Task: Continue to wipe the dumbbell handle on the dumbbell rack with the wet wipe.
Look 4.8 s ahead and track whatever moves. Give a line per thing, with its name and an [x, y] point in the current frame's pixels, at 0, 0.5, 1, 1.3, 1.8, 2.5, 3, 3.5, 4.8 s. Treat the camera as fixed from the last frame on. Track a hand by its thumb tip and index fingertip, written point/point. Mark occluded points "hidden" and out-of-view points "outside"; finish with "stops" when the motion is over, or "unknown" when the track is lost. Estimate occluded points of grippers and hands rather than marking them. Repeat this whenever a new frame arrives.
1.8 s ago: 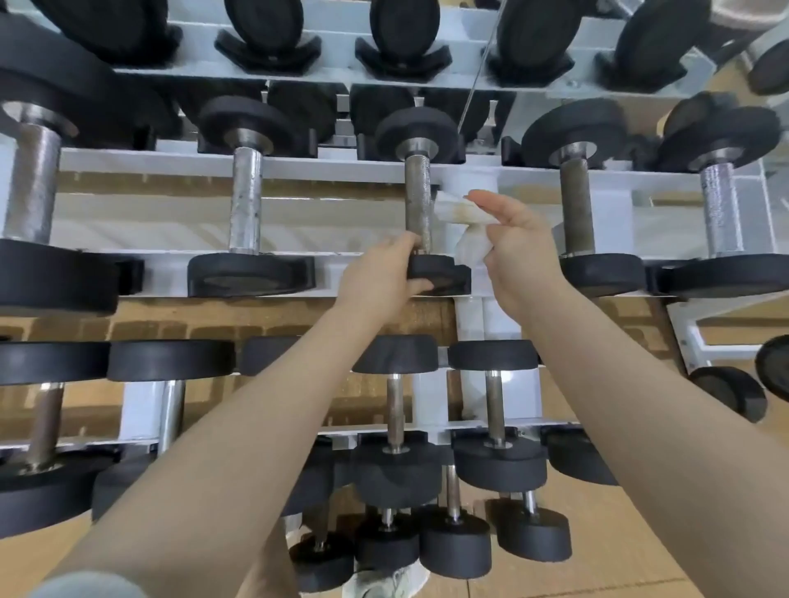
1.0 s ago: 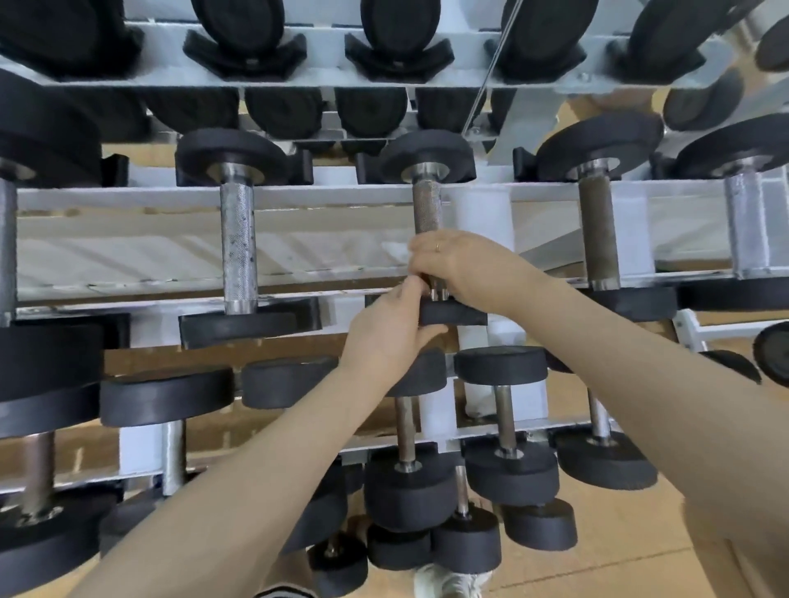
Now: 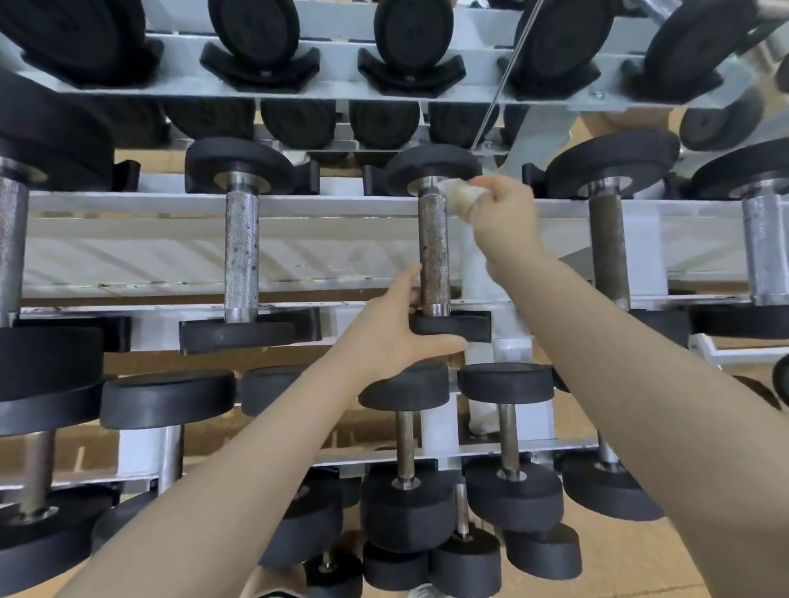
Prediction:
stained white wet wipe: [464, 199] [456, 276] [457, 273] [466, 204] [455, 228] [409, 230] [433, 242] [454, 251] [612, 304]
left hand: [462, 335]/[433, 261] [457, 330]/[427, 264] [457, 332]/[424, 267] [459, 332]/[425, 266] [459, 333]/[428, 269] [458, 333]/[396, 267] [456, 335]/[425, 327] [460, 335]/[432, 253] [474, 328]/[457, 266]
right hand: [482, 192]/[465, 185] [485, 284]/[457, 271] [476, 287]/[451, 288] [480, 215]/[467, 202] [497, 248]/[458, 220] [455, 225]/[412, 222] [436, 306]/[415, 309] [455, 247]/[430, 243] [614, 300]/[606, 300]

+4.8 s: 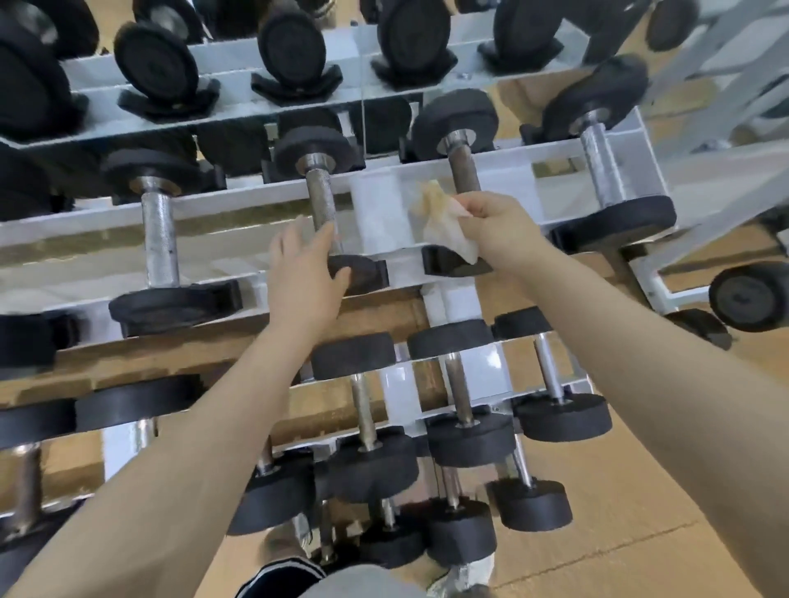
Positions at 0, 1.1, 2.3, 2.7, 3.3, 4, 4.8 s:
stained white wet wipe: [446, 221] [654, 445] outside [647, 147] hidden hidden [455, 188]
left hand: [350, 265]/[328, 219] [520, 524]/[508, 459] [742, 275]/[695, 256] [613, 187]/[572, 167] [537, 221]/[469, 232] [538, 218]/[463, 222] [538, 213]/[463, 217]
right hand: [450, 218]/[437, 217] [693, 459]/[658, 415] outside [661, 114]/[630, 113] [495, 239]/[470, 244] [491, 222]/[474, 233] [471, 164]/[453, 173]

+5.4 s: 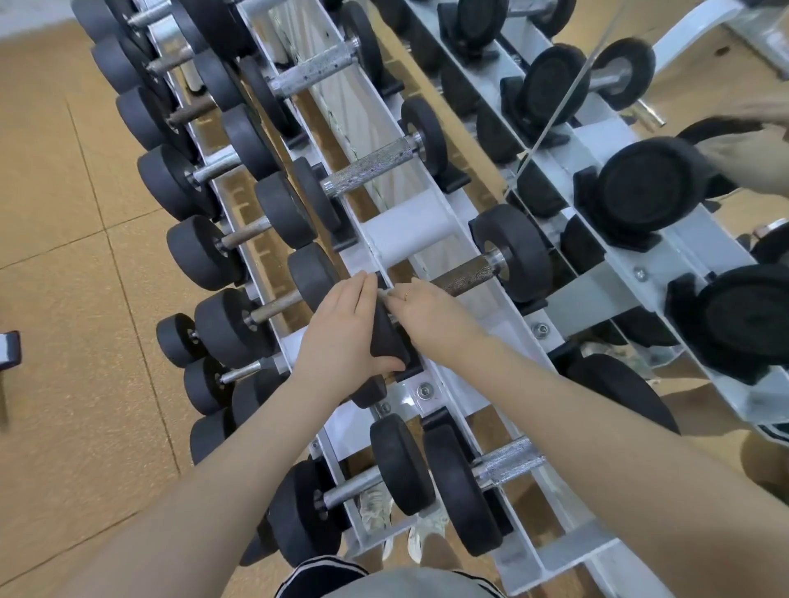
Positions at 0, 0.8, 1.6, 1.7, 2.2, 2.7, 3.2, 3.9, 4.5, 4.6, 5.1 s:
stained white wet wipe: [459, 292] [487, 326] [486, 294] [485, 289] [463, 292] hidden hidden [470, 293] [463, 294] [436, 312] [448, 299]
left hand: [409, 355]/[376, 260] [419, 314]/[416, 255] [402, 302]/[408, 303] [403, 300]/[411, 300] [413, 310]/[411, 279] [411, 352]/[377, 275] [409, 350]/[371, 260] [428, 334]/[436, 286] [425, 335]/[420, 285] [423, 337]/[416, 274] [424, 334]/[412, 262]
right hand: [395, 306]/[381, 293] [508, 332]/[498, 321] [497, 291]/[494, 289] [486, 280]/[487, 273] [477, 297]/[467, 280] [402, 308]/[386, 302] [432, 288]/[418, 275] [468, 288]/[462, 271] [456, 299]/[448, 274] [431, 311]/[424, 297] [449, 310]/[449, 305]

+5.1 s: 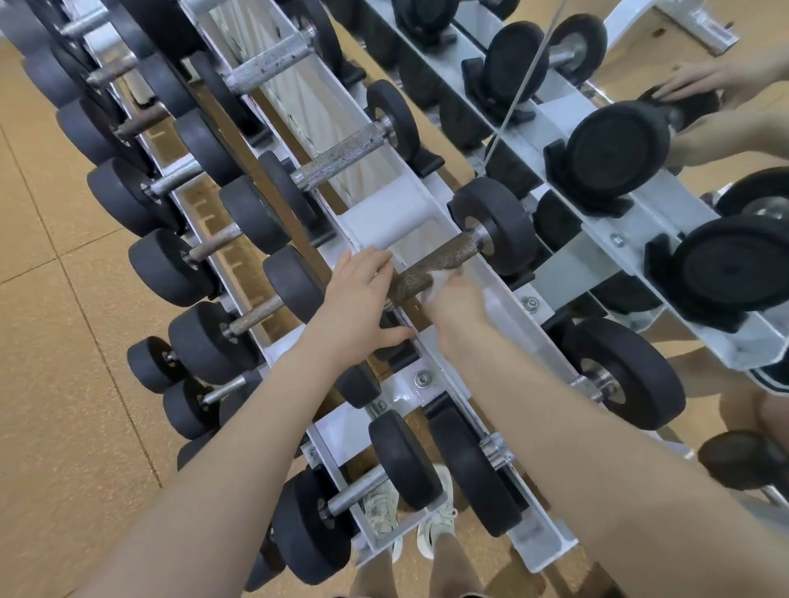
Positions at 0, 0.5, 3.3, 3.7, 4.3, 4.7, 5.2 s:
stained white wet wipe: [435, 284] [431, 224] [531, 418] [596, 400] [564, 385] hidden hidden
left hand: [417, 319]/[395, 248] [419, 320]/[396, 247] [525, 523]/[522, 432] [524, 521]/[520, 414] [526, 522]/[510, 414] [521, 530]/[488, 400] [521, 527]/[486, 418]
right hand: [437, 294]/[436, 290] [460, 274]/[441, 244] [547, 448]/[527, 418] [605, 425]/[598, 400] [576, 406]/[575, 390] [493, 445]/[476, 446] [508, 430]/[487, 411]

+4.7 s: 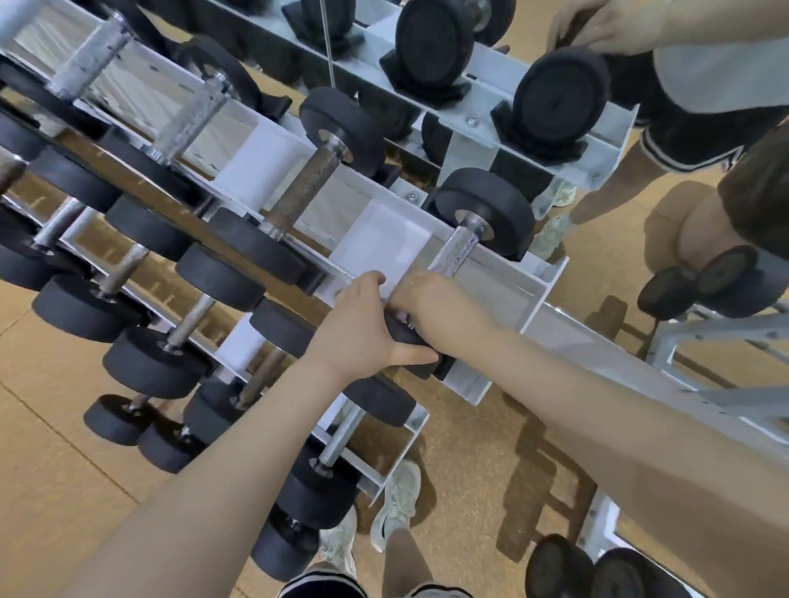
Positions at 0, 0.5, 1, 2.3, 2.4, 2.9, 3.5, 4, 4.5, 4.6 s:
stained white wet wipe: hidden hidden hidden [445, 283] [427, 318] [459, 278] [467, 261] [465, 245] hidden hidden
left hand: [438, 356]/[387, 273] [438, 354]/[388, 287] [434, 349]/[377, 283] [436, 351]/[384, 284] [434, 355]/[384, 287] [449, 346]/[439, 254] [445, 339]/[408, 272] [445, 343]/[405, 272] [441, 341]/[390, 282] [441, 340]/[386, 281]
right hand: [405, 310]/[396, 320] [415, 293]/[396, 289] [466, 277]/[448, 264] [458, 305]/[444, 275] [445, 331]/[421, 312] [465, 280]/[455, 274] [459, 278]/[456, 253] [495, 258]/[475, 254] [416, 290]/[400, 302] [404, 306]/[398, 317]

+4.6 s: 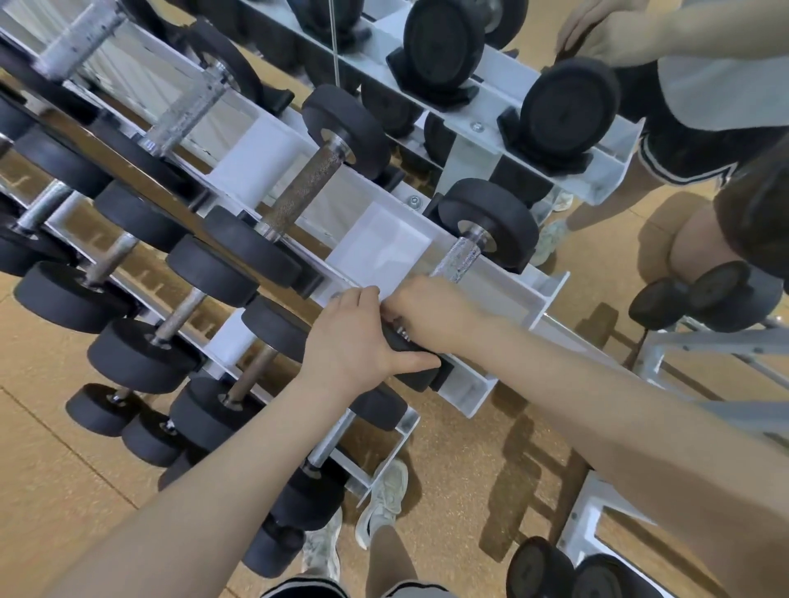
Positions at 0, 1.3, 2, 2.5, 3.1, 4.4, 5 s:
stained white wet wipe: hidden [479, 287] [472, 308] [440, 315] [446, 307] [290, 526] [360, 427]
left hand: [439, 356]/[385, 291] [439, 358]/[412, 266] [435, 354]/[422, 283] [434, 354]/[420, 285] [432, 356]/[419, 289] [284, 525]/[287, 509] [313, 481]/[332, 432]
right hand: [402, 317]/[395, 328] [494, 298]/[476, 278] [485, 322]/[482, 294] [436, 309]/[439, 300] [444, 314]/[451, 301] [288, 529]/[287, 530] [366, 425]/[352, 439]

